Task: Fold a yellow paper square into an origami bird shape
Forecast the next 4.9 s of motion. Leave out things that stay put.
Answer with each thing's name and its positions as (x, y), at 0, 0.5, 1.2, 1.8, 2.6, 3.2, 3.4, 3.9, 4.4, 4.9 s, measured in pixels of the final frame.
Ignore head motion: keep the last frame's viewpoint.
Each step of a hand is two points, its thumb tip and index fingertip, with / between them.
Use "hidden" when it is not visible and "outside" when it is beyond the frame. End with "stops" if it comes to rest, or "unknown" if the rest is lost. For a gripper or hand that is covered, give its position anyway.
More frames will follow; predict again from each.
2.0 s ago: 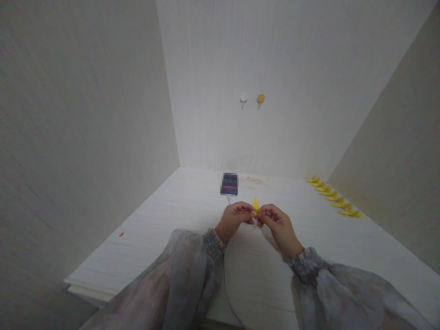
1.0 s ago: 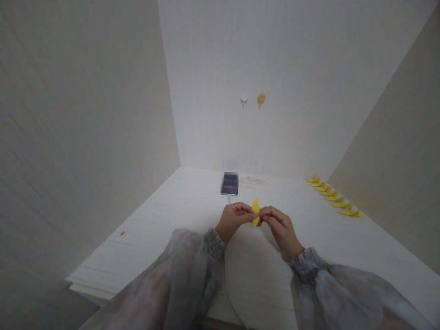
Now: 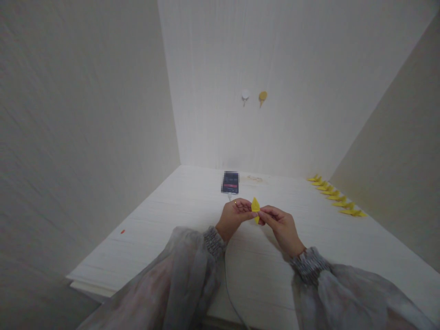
left hand: (258, 216)/(253, 206) (258, 213)/(253, 205) (257, 214)/(245, 203) (257, 215)/(245, 205) (258, 213)/(253, 208) (257, 214)/(261, 216) (257, 215)/(260, 217) (259, 214)/(259, 216) (256, 214)/(256, 212) (256, 210)/(255, 203)
right hand: (260, 213)/(258, 215) (259, 212)/(259, 217) (258, 215)/(258, 225) (257, 217)/(262, 226) (259, 214)/(265, 223) (259, 210)/(262, 219) (259, 210)/(261, 218) (254, 216)/(260, 222) (253, 219)/(257, 217) (259, 213)/(262, 203)

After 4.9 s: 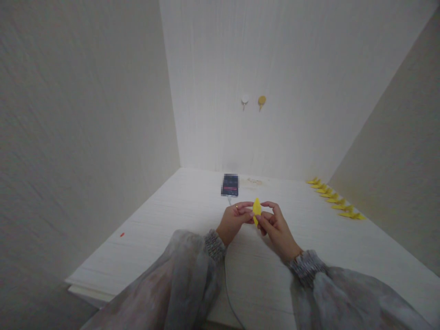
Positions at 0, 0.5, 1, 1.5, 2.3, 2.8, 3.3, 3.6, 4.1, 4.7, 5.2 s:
left hand: (255, 213)/(255, 206) (254, 213)/(250, 206) (254, 214)/(250, 206) (255, 214)/(252, 208) (255, 216)/(253, 206) (254, 217)/(253, 207) (255, 217)/(254, 210) (256, 217)/(254, 212) (253, 218)/(254, 216) (258, 218)/(249, 207) (258, 216)/(255, 214)
right hand: (259, 216)/(261, 206) (260, 215)/(262, 210) (260, 214)/(262, 210) (260, 215)/(263, 208) (259, 215)/(262, 208) (259, 216)/(260, 211) (261, 217)/(260, 213) (261, 216)/(262, 217) (261, 217)/(261, 219) (260, 215)/(259, 212) (259, 216)/(258, 215)

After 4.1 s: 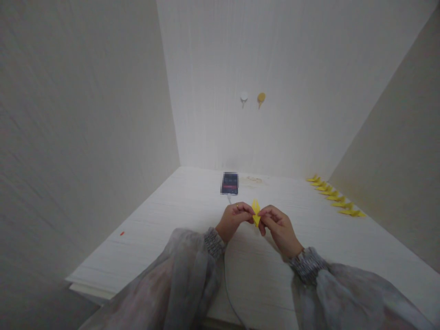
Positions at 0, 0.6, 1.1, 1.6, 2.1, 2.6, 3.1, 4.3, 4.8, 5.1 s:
left hand: (253, 215)/(254, 213) (258, 215)/(249, 205) (257, 214)/(255, 212) (257, 215)/(253, 213) (258, 215)/(255, 215) (258, 215)/(254, 215) (255, 214)/(251, 214) (257, 213)/(254, 214) stops
right hand: (261, 214)/(261, 217) (260, 213)/(259, 209) (259, 213)/(258, 212) (259, 213)/(259, 218) (259, 213)/(259, 219) (257, 216)/(259, 224) (256, 216)/(257, 220) (257, 217)/(264, 226) (258, 217)/(266, 225) (257, 217)/(262, 223)

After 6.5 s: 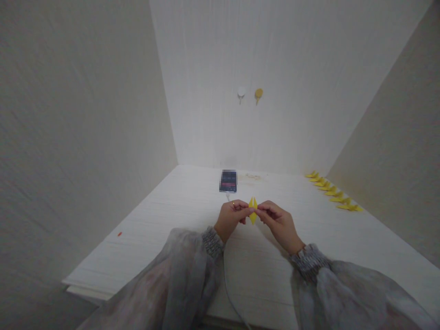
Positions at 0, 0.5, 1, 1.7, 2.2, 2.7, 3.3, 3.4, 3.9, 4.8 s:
left hand: (254, 209)/(250, 210) (256, 212)/(252, 213) (259, 216)/(255, 216) (257, 216)/(254, 218) (253, 208)/(250, 209) (258, 217)/(257, 216) (256, 214)/(254, 216) (257, 215)/(254, 216) stops
right hand: (257, 212)/(256, 211) (259, 210)/(258, 213) (264, 207)/(262, 212) (263, 208)/(259, 213) (256, 211)/(255, 212) (255, 220)/(253, 223) (261, 210)/(258, 215) (261, 210)/(258, 214) (262, 210)/(258, 215) (259, 211)/(257, 211)

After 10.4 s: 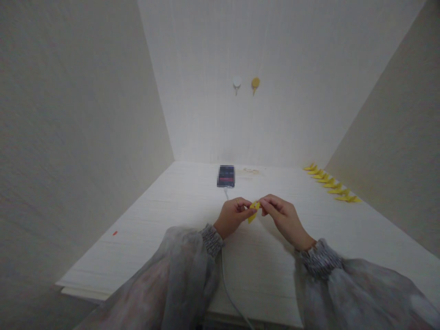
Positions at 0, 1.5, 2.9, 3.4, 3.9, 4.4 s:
right hand: (263, 202)/(259, 207) (255, 212)/(252, 220) (258, 208)/(256, 218) (257, 210)/(260, 212) (259, 209)/(257, 216) (256, 211)/(258, 215)

